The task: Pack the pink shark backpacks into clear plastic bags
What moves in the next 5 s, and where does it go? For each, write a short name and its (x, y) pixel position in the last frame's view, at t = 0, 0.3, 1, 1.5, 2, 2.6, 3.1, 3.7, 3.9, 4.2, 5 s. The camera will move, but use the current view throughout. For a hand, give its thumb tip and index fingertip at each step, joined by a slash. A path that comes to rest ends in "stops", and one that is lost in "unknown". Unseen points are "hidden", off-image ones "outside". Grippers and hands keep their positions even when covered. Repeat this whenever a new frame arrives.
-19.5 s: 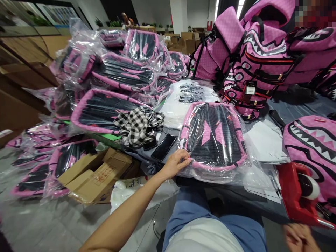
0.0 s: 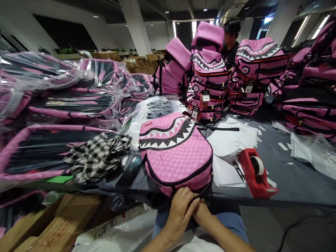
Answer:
pink shark backpack: (176, 153) (174, 155) (170, 154) stops
white tissue paper sheet: (227, 172) (227, 172) (222, 170) (218, 173) (194, 226) (186, 210) (180, 211) (194, 201) (192, 193) (195, 189) (190, 195)
left hand: (196, 199)/(198, 199) (188, 207)/(186, 209) (183, 200)/(179, 205) (220, 193)/(221, 184) (193, 227)/(197, 218) (169, 203)/(176, 206) (168, 206)/(171, 204) (180, 205)/(184, 203) (180, 203)/(186, 197) (185, 200)/(189, 196) (183, 200)/(184, 198)
right hand: (189, 203)/(185, 208) (204, 186)/(202, 193) (221, 172)/(226, 177) (218, 185)/(217, 190) (199, 224)/(200, 210) (195, 202)/(194, 200) (186, 195)/(183, 193) (207, 187)/(213, 190) (198, 176)/(205, 176) (204, 176)/(208, 175) (199, 188)/(199, 191)

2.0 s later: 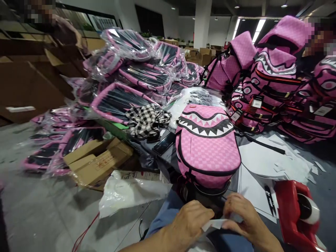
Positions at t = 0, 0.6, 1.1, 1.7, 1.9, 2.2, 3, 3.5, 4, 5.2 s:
pink shark backpack: (207, 146) (207, 146) (207, 146) (207, 146) (207, 146) (207, 146) (207, 145) (207, 144) (207, 146) (210, 132)
white tissue paper sheet: (214, 227) (207, 206) (202, 203) (215, 201) (218, 193) (221, 191) (213, 194) (209, 193) (210, 194) (222, 160)
left hand: (214, 228)/(217, 220) (195, 190)/(198, 195) (195, 192)/(198, 192) (203, 197)/(207, 198) (203, 196)/(211, 194) (208, 196)/(211, 194) (204, 194)/(205, 193) (201, 194)/(200, 191) (201, 196)/(203, 192) (203, 153)/(207, 156)
right hand: (222, 228)/(223, 215) (217, 204)/(216, 201) (210, 192)/(206, 187) (232, 196)/(235, 202) (227, 180)/(231, 184) (232, 184)/(237, 185) (224, 192)/(222, 195) (224, 194)/(220, 195) (224, 191)/(222, 196) (232, 161)/(235, 158)

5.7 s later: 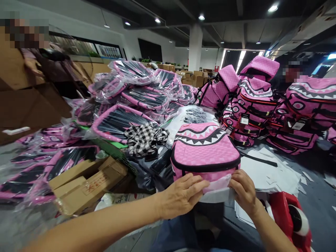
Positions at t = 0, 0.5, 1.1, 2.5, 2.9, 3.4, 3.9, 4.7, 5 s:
pink shark backpack: (205, 154) (203, 158) (202, 158) stops
white tissue paper sheet: (215, 190) (207, 206) (207, 206) (204, 215) (214, 213) (218, 211) (217, 208) (205, 211) (205, 209)
left hand: (199, 192)/(207, 190) (199, 212)/(196, 206) (201, 207)/(200, 201) (194, 226)/(197, 227) (215, 217)/(209, 218) (213, 221)/(208, 222) (213, 220)/(207, 218) (192, 205)/(196, 205) (192, 206)/(198, 204)
right hand: (232, 184)/(226, 187) (220, 195)/(215, 199) (219, 199)/(217, 203) (221, 218)/(217, 219) (222, 203)/(227, 208) (224, 201)/(225, 206) (226, 192)/(223, 200) (213, 210)/(215, 215) (212, 207)/(210, 205)

